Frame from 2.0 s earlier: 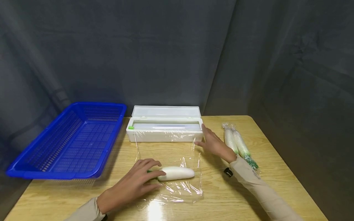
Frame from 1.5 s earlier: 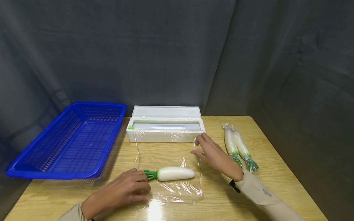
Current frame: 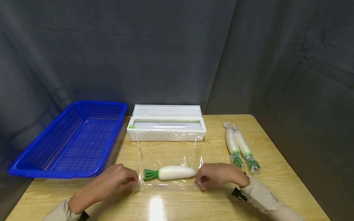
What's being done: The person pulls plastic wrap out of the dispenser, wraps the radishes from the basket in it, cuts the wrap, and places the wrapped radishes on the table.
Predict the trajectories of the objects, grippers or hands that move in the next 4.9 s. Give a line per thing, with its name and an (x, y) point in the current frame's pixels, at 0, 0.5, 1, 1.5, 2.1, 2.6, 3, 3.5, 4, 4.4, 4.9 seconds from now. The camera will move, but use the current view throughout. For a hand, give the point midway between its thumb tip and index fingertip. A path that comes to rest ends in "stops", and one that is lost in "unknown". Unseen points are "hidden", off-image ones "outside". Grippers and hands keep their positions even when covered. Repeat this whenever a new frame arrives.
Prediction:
white radish with green leaves: (172, 173) (172, 173) (172, 173) (172, 173) (172, 172) (172, 171) (172, 169) (171, 166) (173, 164) (172, 163) (171, 161)
clear plastic wrap sheet: (168, 161) (168, 158) (168, 157) (169, 158) (169, 157) (169, 157) (169, 155) (169, 153) stops
left hand: (137, 187) (138, 167) (138, 163) (143, 165) (158, 178) (158, 174) (155, 171) (154, 166) (160, 165) (160, 163) (161, 160)
right hand: (207, 191) (206, 176) (203, 168) (201, 165) (198, 167) (192, 168) (185, 173) (185, 170) (186, 166) (183, 162) (183, 163)

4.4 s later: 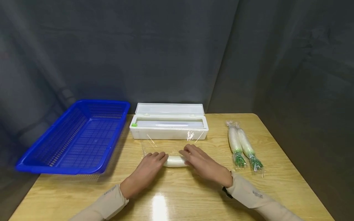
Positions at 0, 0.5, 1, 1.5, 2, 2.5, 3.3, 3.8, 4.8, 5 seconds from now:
white radish with green leaves: (174, 161) (173, 160) (173, 157) (174, 154) (175, 151) (175, 148) stops
clear plastic wrap sheet: (171, 150) (171, 149) (171, 147) (171, 145) stops
left hand: (162, 162) (163, 158) (162, 154) (168, 155) (168, 152) (169, 149) (153, 151) stops
right hand: (185, 160) (185, 161) (184, 156) (186, 153) (187, 149) (187, 148) (184, 149) (189, 147) (188, 150) (183, 146)

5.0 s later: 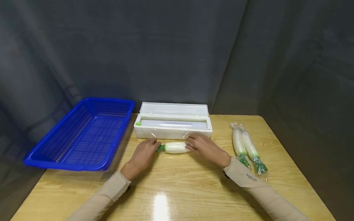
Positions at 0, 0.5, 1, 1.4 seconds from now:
left hand: (158, 149) (152, 133) (140, 124) (141, 126)
right hand: (187, 146) (178, 136) (166, 129) (159, 127)

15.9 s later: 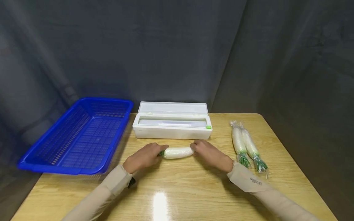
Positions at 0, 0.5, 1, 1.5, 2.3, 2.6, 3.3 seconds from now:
white radish with green leaves: (175, 153) (176, 153) (176, 154) (176, 154) (184, 147) (189, 146) (201, 147)
clear plastic wrap sheet: (175, 153) (176, 153) (176, 154) (176, 154) (184, 147) (189, 146) (201, 147)
left hand: (166, 154) (159, 151) (161, 153) (159, 155) (176, 164) (185, 164) (178, 144)
right hand: (196, 153) (198, 160) (196, 156) (198, 155) (197, 141) (197, 139) (206, 134)

